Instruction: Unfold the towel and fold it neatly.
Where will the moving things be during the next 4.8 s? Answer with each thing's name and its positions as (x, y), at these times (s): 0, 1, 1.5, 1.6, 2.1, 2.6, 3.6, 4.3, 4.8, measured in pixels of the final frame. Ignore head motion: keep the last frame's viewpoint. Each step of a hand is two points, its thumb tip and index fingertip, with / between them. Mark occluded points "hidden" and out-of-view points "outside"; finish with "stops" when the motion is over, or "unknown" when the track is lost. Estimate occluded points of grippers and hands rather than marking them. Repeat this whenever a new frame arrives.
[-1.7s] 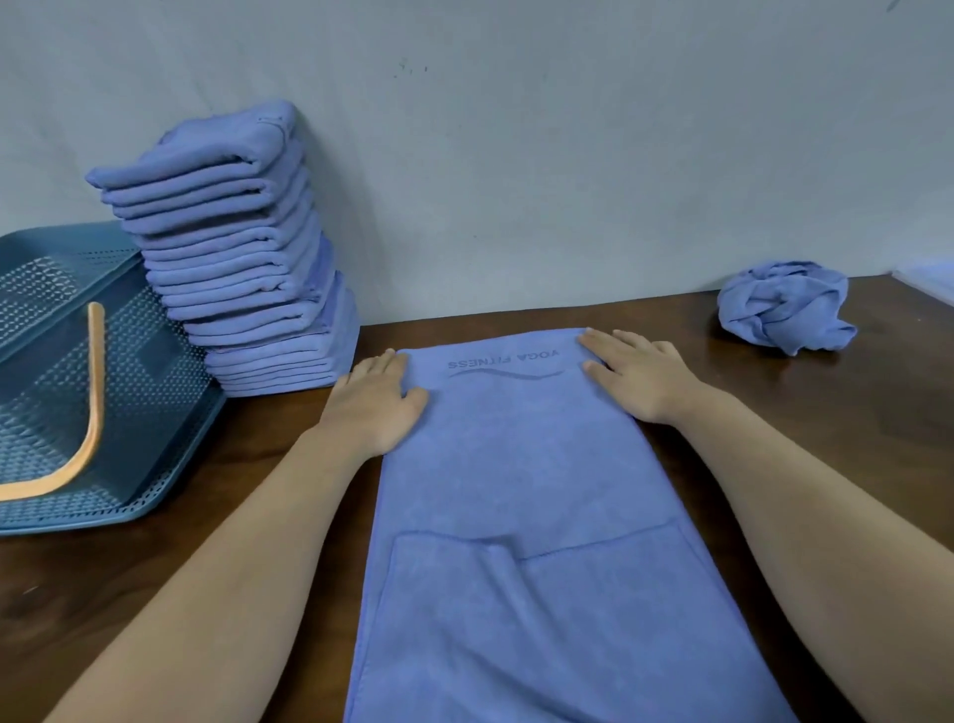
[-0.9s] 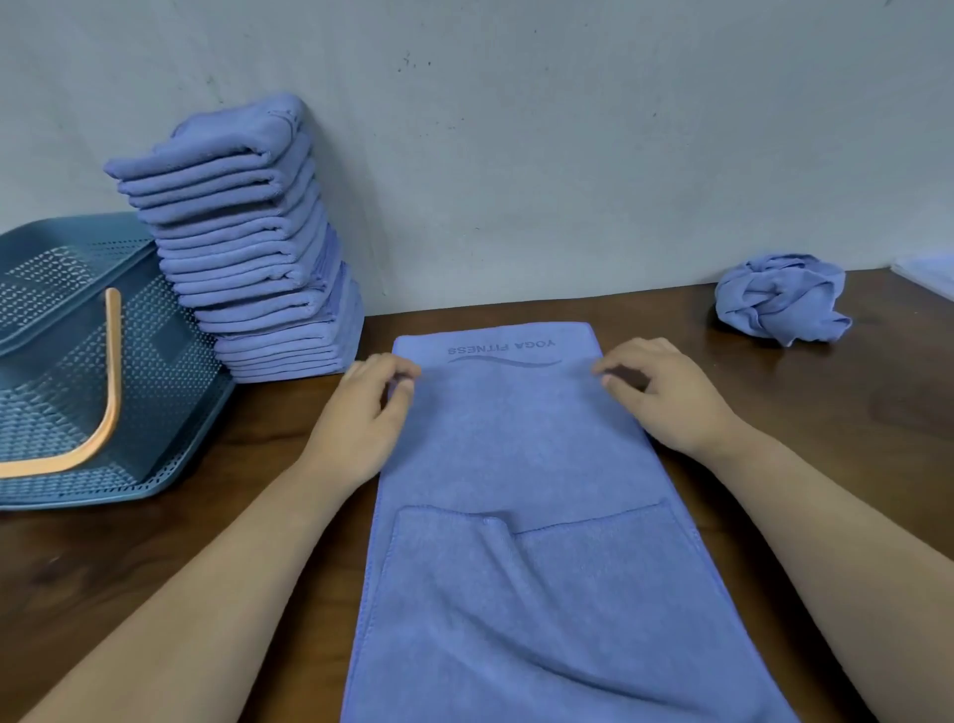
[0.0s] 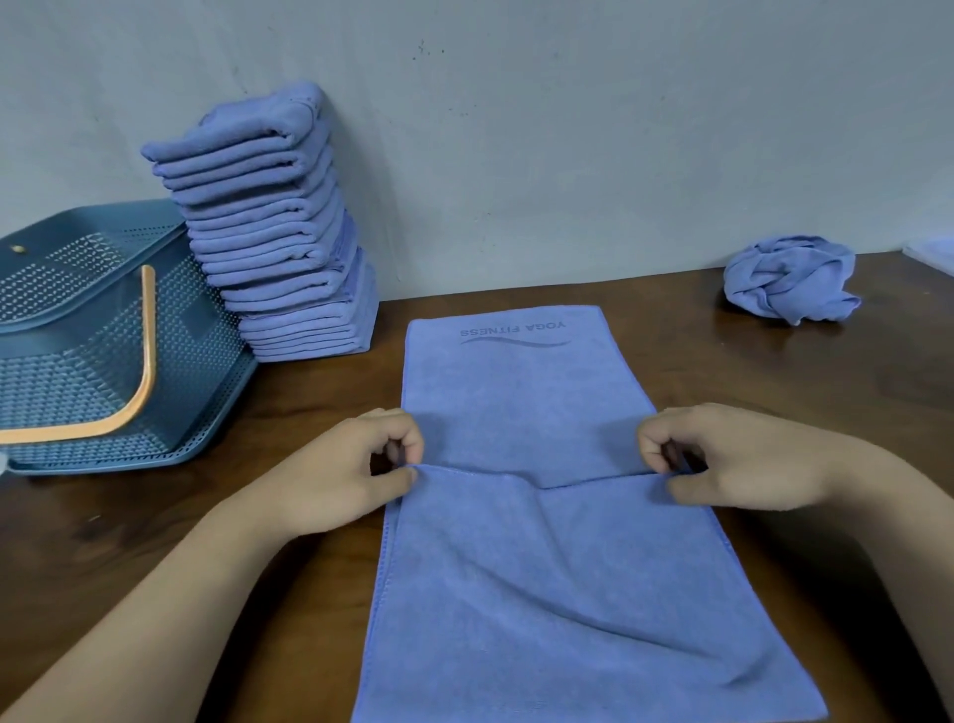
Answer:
blue towel: (544, 499) (521, 412) (525, 438) (527, 458) (542, 552) (546, 541) stops
left hand: (411, 480)/(411, 475) (376, 291)/(398, 284) (482, 380)/(475, 354) (483, 398)/(475, 366) (491, 488)/(482, 436) (408, 420)/(413, 419) (377, 408)/(389, 420) (408, 416)/(420, 401) (396, 385)/(402, 382)
right hand: (674, 491)/(672, 480) (616, 280)/(597, 280) (528, 380)/(522, 348) (532, 399)/(523, 358) (549, 494)/(533, 432) (619, 393)/(603, 388) (663, 380)/(653, 389) (632, 392)/(617, 398) (629, 376)/(602, 382)

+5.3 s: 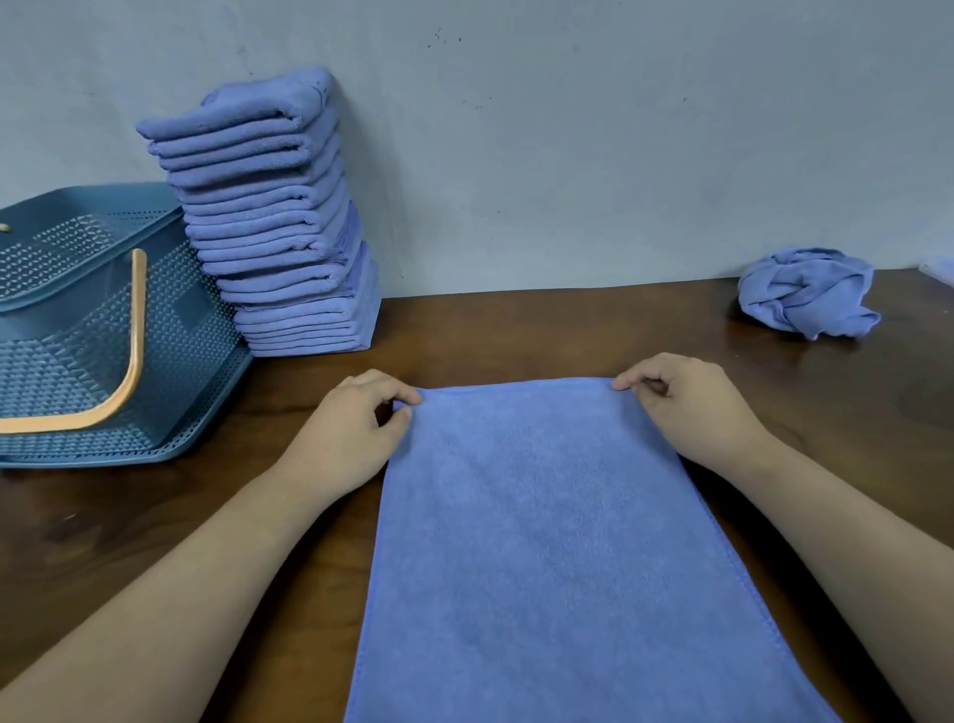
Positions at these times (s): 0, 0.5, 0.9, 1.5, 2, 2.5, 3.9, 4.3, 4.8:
blue towel: (549, 549) (549, 543) (551, 547) (541, 527) (530, 481) (527, 503) (534, 501) (536, 509) (542, 425)
left hand: (407, 406)/(424, 401) (406, 405)/(422, 378) (405, 397)/(416, 369) (496, 456)/(470, 376) (510, 485)/(505, 434) (518, 568)/(503, 479) (578, 664)/(562, 632) (375, 651)/(391, 632) (396, 355)/(390, 339)
right hand: (644, 383)/(615, 390) (648, 379)/(617, 379) (634, 385)/(609, 369) (581, 423)/(563, 374) (549, 476)/(544, 422) (559, 564)/(547, 480) (591, 652)/(593, 643) (741, 647)/(709, 615) (689, 353)/(678, 342)

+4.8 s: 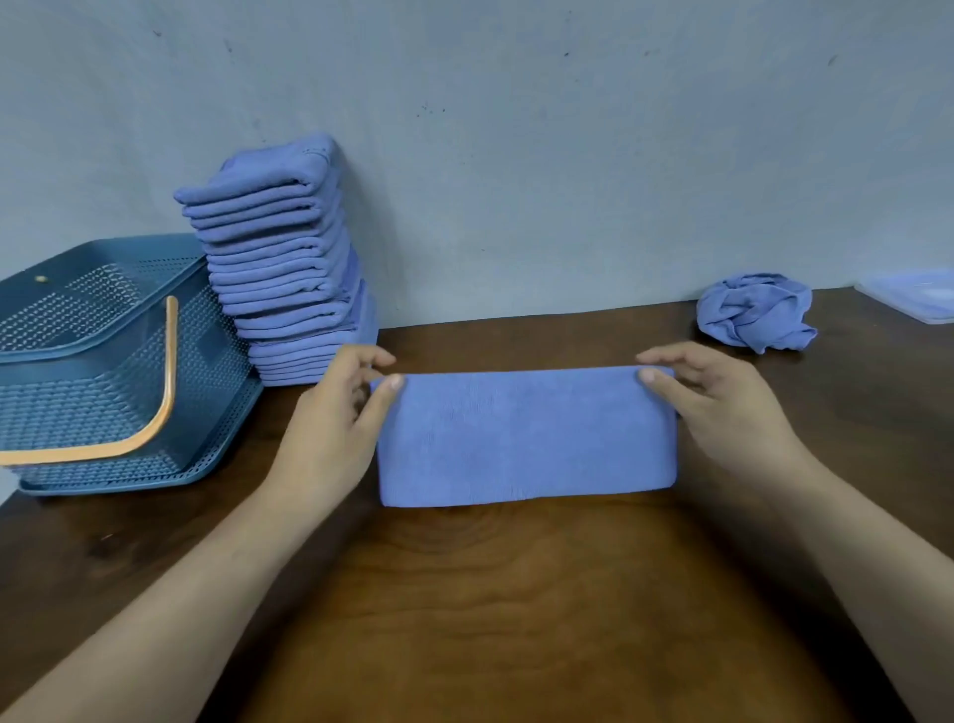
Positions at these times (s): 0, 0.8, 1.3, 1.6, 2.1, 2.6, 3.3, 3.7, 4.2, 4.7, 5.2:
blue towel: (525, 435) (511, 430) (514, 428) (516, 427) (520, 426) (484, 422) (457, 437) (450, 429) (442, 432) (443, 431) (430, 390)
left hand: (399, 380)/(394, 367) (423, 372)/(425, 358) (506, 450)/(479, 385) (506, 452)/(478, 386) (507, 452)/(479, 385) (408, 371)/(415, 369) (369, 415)/(378, 401) (375, 392)/(376, 401) (397, 416)/(404, 385) (421, 405)/(388, 426) (419, 349)/(394, 314)
right hand: (644, 370)/(635, 361) (582, 364)/(580, 345) (557, 435)/(555, 379) (565, 405)/(579, 392) (592, 416)/(579, 376) (526, 372)/(502, 323) (401, 426)/(394, 402) (449, 384)/(428, 375) (404, 456)/(416, 390) (400, 450)/(419, 388) (457, 382)/(476, 329)

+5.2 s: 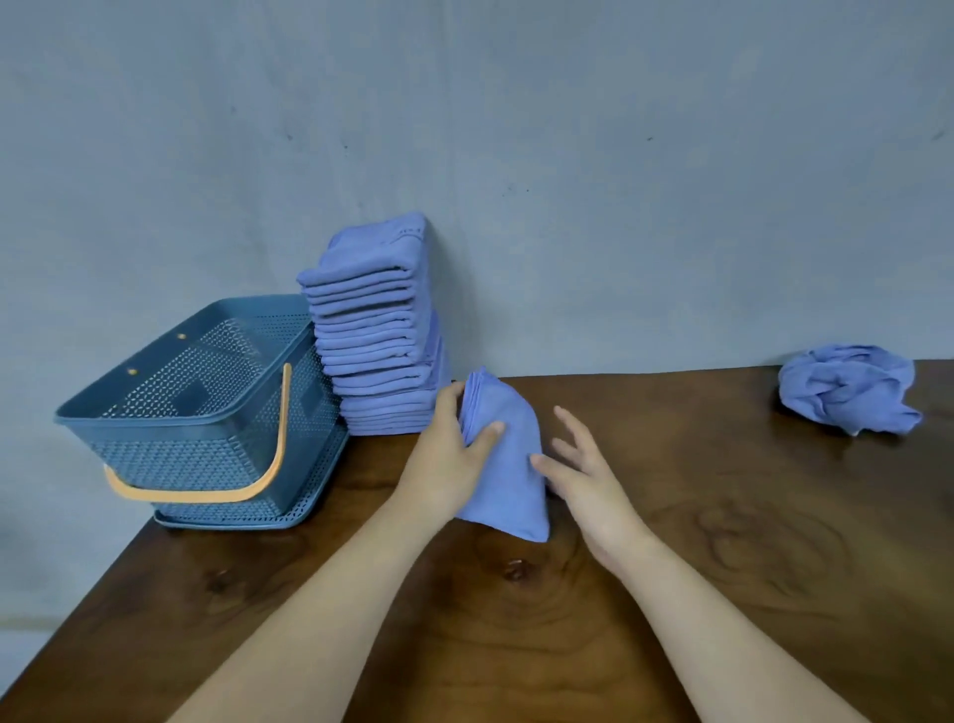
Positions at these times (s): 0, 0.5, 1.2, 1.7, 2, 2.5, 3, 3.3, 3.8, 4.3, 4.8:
blue towel: (504, 455) (439, 392) (374, 234) (380, 226) (372, 230) stops
blue towel: (847, 388) (847, 388) (847, 388) (847, 388) (847, 388) (844, 381) (622, 454) (563, 501) (565, 505) (593, 475) (595, 552)
left hand: (499, 423)/(476, 386) (385, 342)/(404, 324) (332, 242)/(346, 232) (335, 208)/(350, 205) (480, 251)/(492, 245) (632, 440)/(640, 428) (553, 467)/(556, 442) (530, 487)/(516, 450) (451, 501)/(464, 492) (525, 430)/(527, 430) (510, 494)/(526, 470)
right hand: (533, 457)/(553, 404) (464, 390)/(472, 344) (402, 220)/(391, 217) (439, 206)/(430, 194) (567, 251)/(551, 237) (812, 411)/(822, 382) (635, 520)/(611, 504) (701, 536)/(684, 517) (744, 554)/(685, 508) (716, 527)/(673, 501) (667, 631)/(621, 605)

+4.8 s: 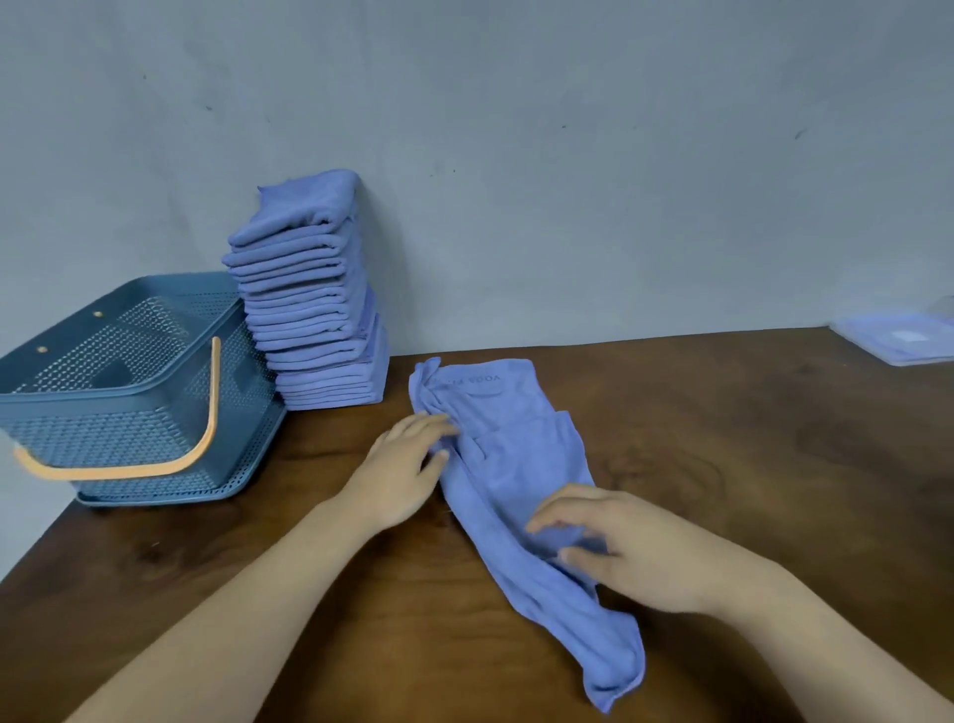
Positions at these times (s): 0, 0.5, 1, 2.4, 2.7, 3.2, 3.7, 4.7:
blue towel: (519, 499) (513, 494) (507, 517) (516, 495) (513, 500) (522, 533) (523, 532) (515, 515)
left hand: (441, 453)/(456, 431) (426, 543)/(449, 552) (464, 645)/(497, 557) (399, 400)/(409, 403) (411, 396)/(393, 390) (442, 468)/(436, 445) (426, 419)/(425, 394) (469, 470)/(453, 428)
right hand: (566, 548)/(529, 531) (626, 567)/(605, 572) (654, 651)/(624, 642) (597, 387)/(583, 398) (583, 414)/(601, 376) (560, 465)/(560, 431) (599, 419)/(590, 414) (540, 453)/(548, 412)

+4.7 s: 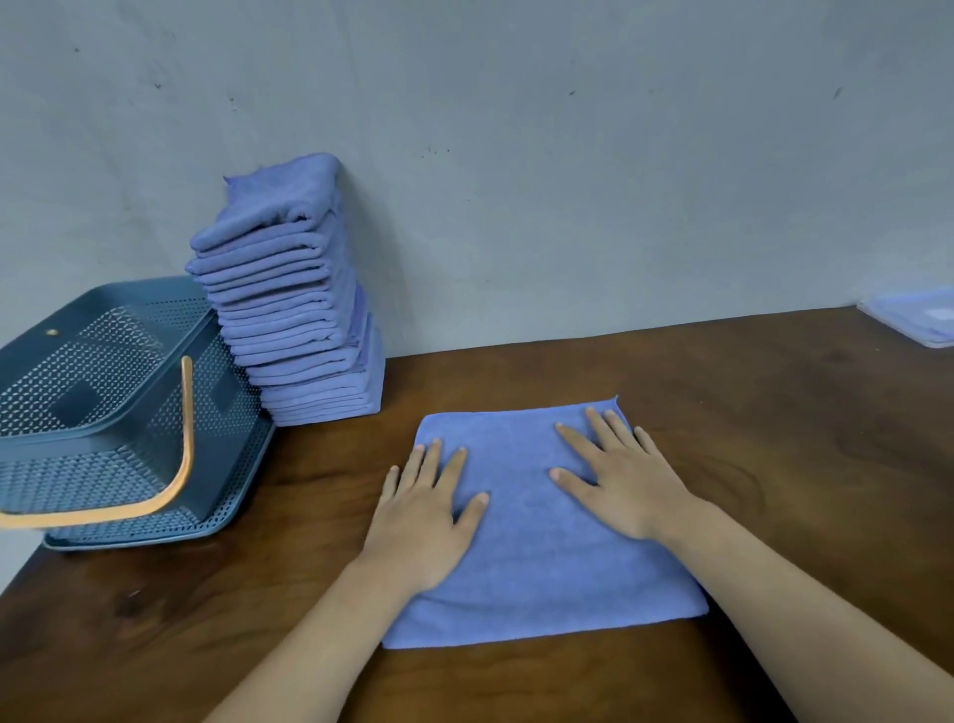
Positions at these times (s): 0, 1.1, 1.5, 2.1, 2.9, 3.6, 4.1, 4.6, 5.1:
blue towel: (529, 525) (532, 532) (536, 527) (537, 464) (524, 453) (529, 464) (531, 467) (511, 461) (469, 461)
left hand: (481, 491)/(460, 441) (543, 632)/(525, 632) (453, 643)/(456, 629) (416, 416)/(417, 411) (514, 442)/(505, 413) (469, 489)/(493, 465) (466, 490)/(496, 465) (497, 495)/(519, 467) (399, 460)/(406, 434)
right hand: (558, 468)/(563, 419) (592, 644)/(579, 623) (706, 629)/(673, 603) (663, 408)/(644, 395) (539, 454)/(534, 424) (584, 457)/(600, 437) (621, 481)/(607, 448) (577, 420)/(542, 383) (468, 476)/(447, 431)

